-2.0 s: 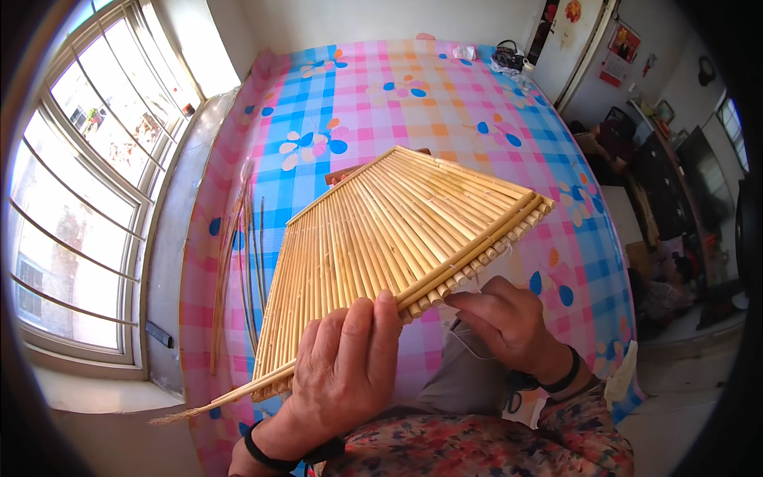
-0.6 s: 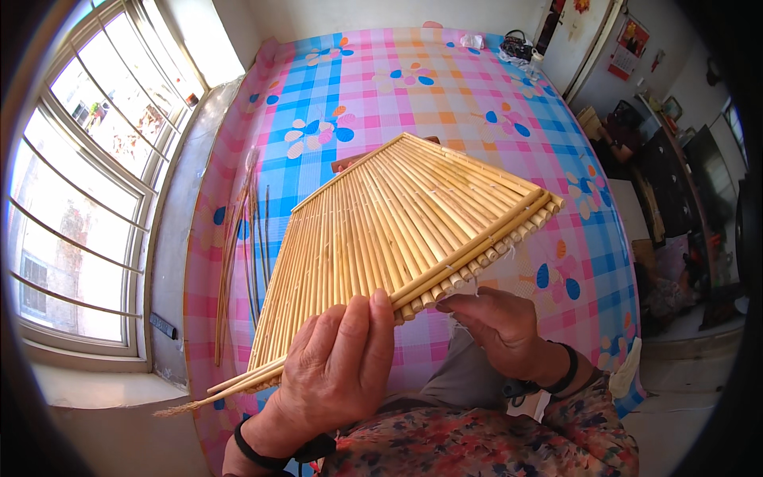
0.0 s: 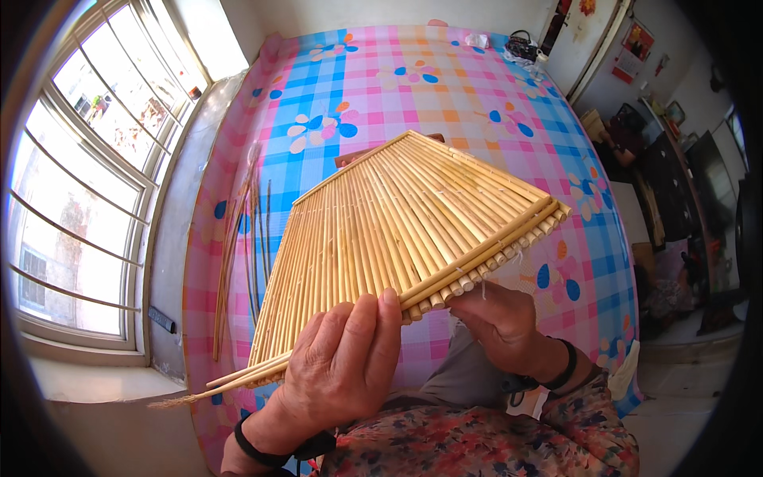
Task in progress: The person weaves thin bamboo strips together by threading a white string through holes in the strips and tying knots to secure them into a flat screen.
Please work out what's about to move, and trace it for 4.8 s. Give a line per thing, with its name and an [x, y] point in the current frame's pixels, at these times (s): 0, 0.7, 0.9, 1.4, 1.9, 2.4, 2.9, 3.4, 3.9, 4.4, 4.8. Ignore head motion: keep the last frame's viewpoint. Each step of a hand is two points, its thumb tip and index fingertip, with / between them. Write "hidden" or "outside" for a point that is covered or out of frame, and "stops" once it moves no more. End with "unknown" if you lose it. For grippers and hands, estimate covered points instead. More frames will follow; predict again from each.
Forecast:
bamboo strip screen: [379, 233] [380, 231] [380, 232] [376, 235] [372, 239] [369, 239] [367, 237] [355, 225] [342, 212] [336, 211] [339, 223]
white string: [461, 326] [468, 328] [466, 328] hidden hidden hidden hidden [460, 336] [452, 334] [439, 333] [443, 337]
metal sewing needle: hidden hidden hidden hidden hidden hidden hidden [434, 287] [416, 275] [424, 284] [429, 290]
left hand: [383, 325]/[381, 293] [381, 320]/[382, 283] [383, 321]/[386, 284] [378, 325]/[382, 291] [374, 327]/[377, 293] [370, 327]/[370, 293] [368, 323]/[366, 289] [378, 299]/[358, 265] [357, 283]/[337, 243] [354, 293]/[331, 257] [359, 305]/[337, 274]
right hand: [454, 314]/[437, 291] [457, 316]/[442, 292] [454, 315]/[440, 292] [454, 316]/[439, 297] [447, 325]/[436, 303] [442, 327]/[429, 304] [441, 313]/[441, 300] [442, 299]/[441, 282] [427, 285]/[414, 257] [417, 275]/[426, 267] [445, 300]/[457, 297]

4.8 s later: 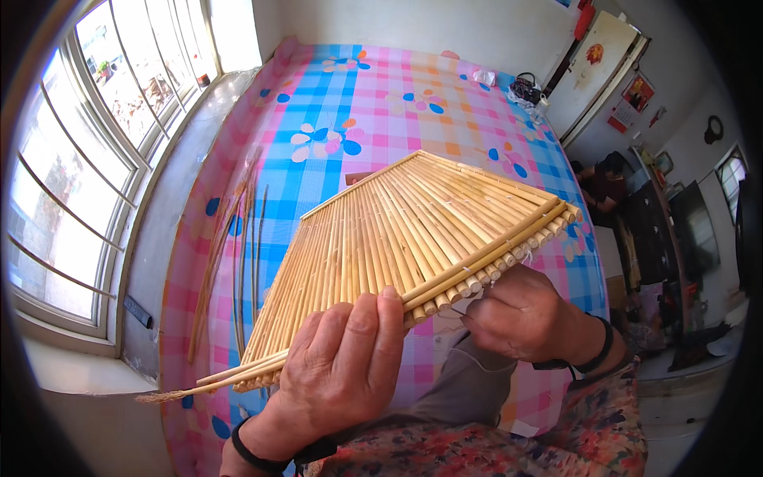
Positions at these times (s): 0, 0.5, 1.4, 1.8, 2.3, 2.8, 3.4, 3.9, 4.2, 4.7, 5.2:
bamboo strip screen: [384, 240] [395, 255] [421, 187] [460, 188] [429, 168] [427, 148] [421, 145] [418, 145] [422, 147] [423, 144] [439, 156]
white string: [467, 354] [473, 355] [502, 350] [527, 374] [512, 350] [513, 350] [515, 344] [514, 344] [518, 345] stops
metal sewing needle: [457, 311] [473, 299] [503, 277] hidden hidden hidden hidden hidden hidden hidden hidden
left hand: [392, 322]/[382, 290] [409, 332]/[412, 304] [370, 246]/[374, 187] [394, 205]/[414, 154] [378, 168]/[385, 126] [374, 148]/[379, 109] [368, 145]/[372, 104] [368, 148]/[379, 105] [372, 156]/[383, 117] [370, 155]/[381, 112] [390, 186]/[390, 144]
right hand: [469, 321]/[483, 318] [475, 324]/[497, 327] [501, 293]/[510, 281] [508, 241]/[517, 215] [468, 191]/[467, 159] [455, 182]/[452, 137] [454, 177]/[446, 132] [453, 174]/[446, 135] [469, 179]/[454, 140] [470, 176]/[456, 141] [478, 211]/[470, 165]

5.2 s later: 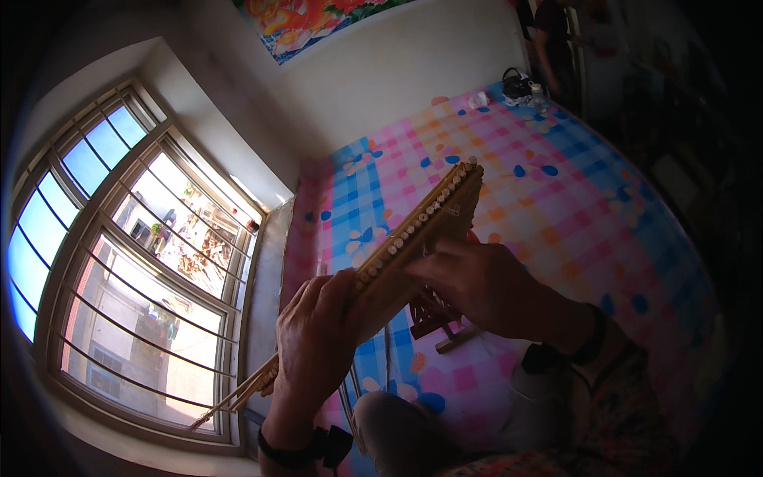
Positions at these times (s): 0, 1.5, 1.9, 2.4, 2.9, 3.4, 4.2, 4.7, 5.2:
bamboo strip screen: [387, 265] [422, 324] [420, 326] [419, 327] [414, 330] [417, 333] [418, 358] [416, 348] [402, 333]
white string: [510, 379] [512, 391] [511, 393] [506, 391] [497, 389] hidden hidden hidden [516, 404]
metal sewing needle: hidden [483, 360] hidden hidden hidden hidden hidden hidden [441, 378]
left hand: [360, 303]/[349, 277] [438, 385]/[425, 360] [433, 386]/[422, 362] [425, 392]/[420, 366] [423, 391]/[415, 367] [433, 402]/[424, 378] [439, 426]/[435, 414] [431, 420]/[423, 405] [409, 393]/[387, 373]
right hand: [432, 291]/[406, 264] [509, 372]/[488, 356] [507, 373]/[483, 361] [498, 376]/[474, 363] [488, 374]/[462, 360] [488, 382]/[473, 372] [502, 415]/[489, 406] [476, 404]/[475, 393] [464, 378]/[465, 371]

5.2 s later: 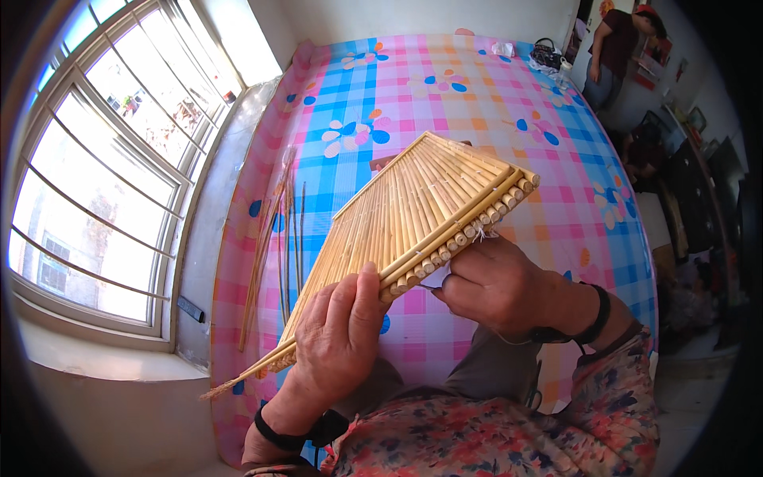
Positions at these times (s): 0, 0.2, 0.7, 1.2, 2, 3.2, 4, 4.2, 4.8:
bamboo strip screen: [398, 221] [401, 224] [420, 210] [425, 234] [444, 234] [425, 245] [418, 187] [421, 217] [398, 257]
white string: [507, 340] [503, 337] [521, 338] [491, 330] hidden [485, 324] [513, 316] [514, 336] [480, 343]
metal sewing needle: [428, 287] [450, 289] [448, 263] [472, 299] [460, 295] hidden [552, 278] [536, 274] [469, 258]
left hand: [383, 299]/[372, 265] [395, 296]/[390, 259] [403, 283]/[407, 243] [422, 309]/[438, 273] [409, 300]/[422, 263] [434, 309]/[451, 268] [413, 277]/[418, 247] [408, 281]/[416, 248] [407, 343]/[398, 305]
right hand: [454, 294]/[460, 285] [476, 303]/[474, 294] [474, 283]/[487, 285] [496, 311]/[499, 307] [483, 311]/[489, 307] [498, 311]/[499, 309] [542, 301]/[546, 300] [547, 288]/[555, 288] [467, 263]/[482, 260]

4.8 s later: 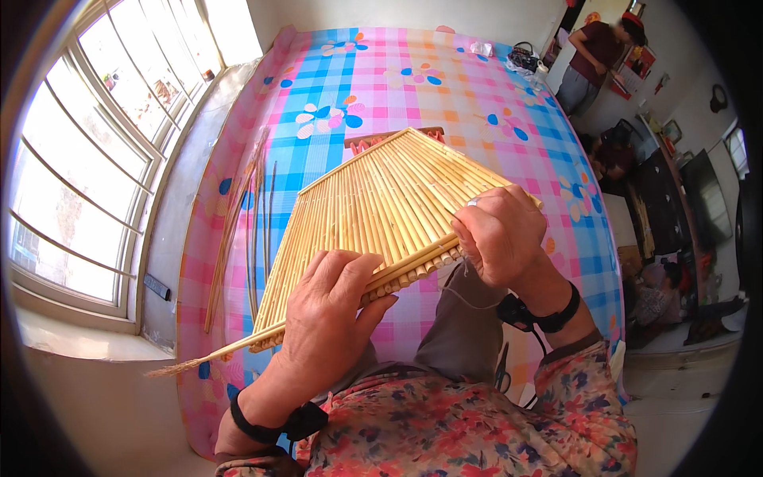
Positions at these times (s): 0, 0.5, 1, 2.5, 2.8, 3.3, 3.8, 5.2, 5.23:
bamboo strip screen: [381, 212] [365, 213] [355, 205] [386, 117] [375, 110] [372, 105] [382, 113] [406, 172] [407, 173]
white string: [463, 298] [449, 295] [441, 285] [483, 236] [477, 237] [478, 234] [481, 249] [469, 232] [470, 233]
metal sewing needle: [451, 213] [446, 202] [457, 155] hidden hidden hidden hidden [431, 245] [430, 245]
left hand: [386, 303]/[379, 261] [379, 299]/[378, 263] [359, 273]/[361, 245] [314, 148]/[327, 96] [313, 133]/[322, 84] [310, 130]/[318, 83] [320, 147]/[327, 103] [374, 255]/[383, 217] [373, 257]/[383, 217]
right hand: [448, 220]/[464, 215] [442, 211]/[456, 203] [450, 178]/[462, 170] [434, 151]/[422, 112] [418, 142]/[410, 103] [421, 143]/[404, 93] [430, 156]/[410, 114] [453, 269]/[444, 244] [453, 269]/[444, 245]

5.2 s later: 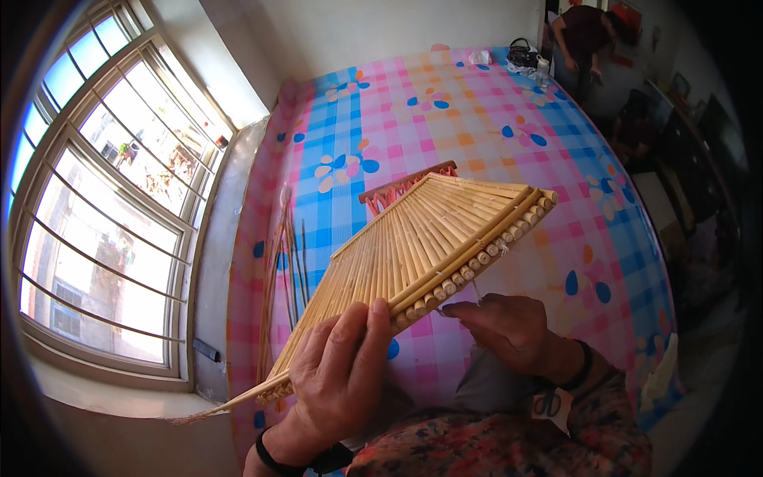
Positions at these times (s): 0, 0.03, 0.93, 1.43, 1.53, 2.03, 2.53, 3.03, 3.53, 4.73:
white string: [476, 291] [477, 291] [487, 313] hidden hidden hidden hidden hidden hidden hidden
left hand: [378, 333]/[375, 304] [378, 335]/[376, 304] [386, 348]/[386, 318] [398, 348]/[397, 319] [398, 349]/[399, 320] [392, 346]/[392, 313] [401, 335]/[398, 299] [402, 328]/[402, 291] [406, 329]/[409, 292] [403, 320]/[405, 283]
right hand: [465, 328]/[448, 310] [465, 328]/[448, 311] [458, 335]/[436, 315] [456, 330]/[453, 309] [455, 332]/[457, 310] [444, 326]/[464, 320] [459, 311]/[471, 311] [457, 306]/[463, 300] [464, 306]/[471, 301] [455, 293]/[474, 291]

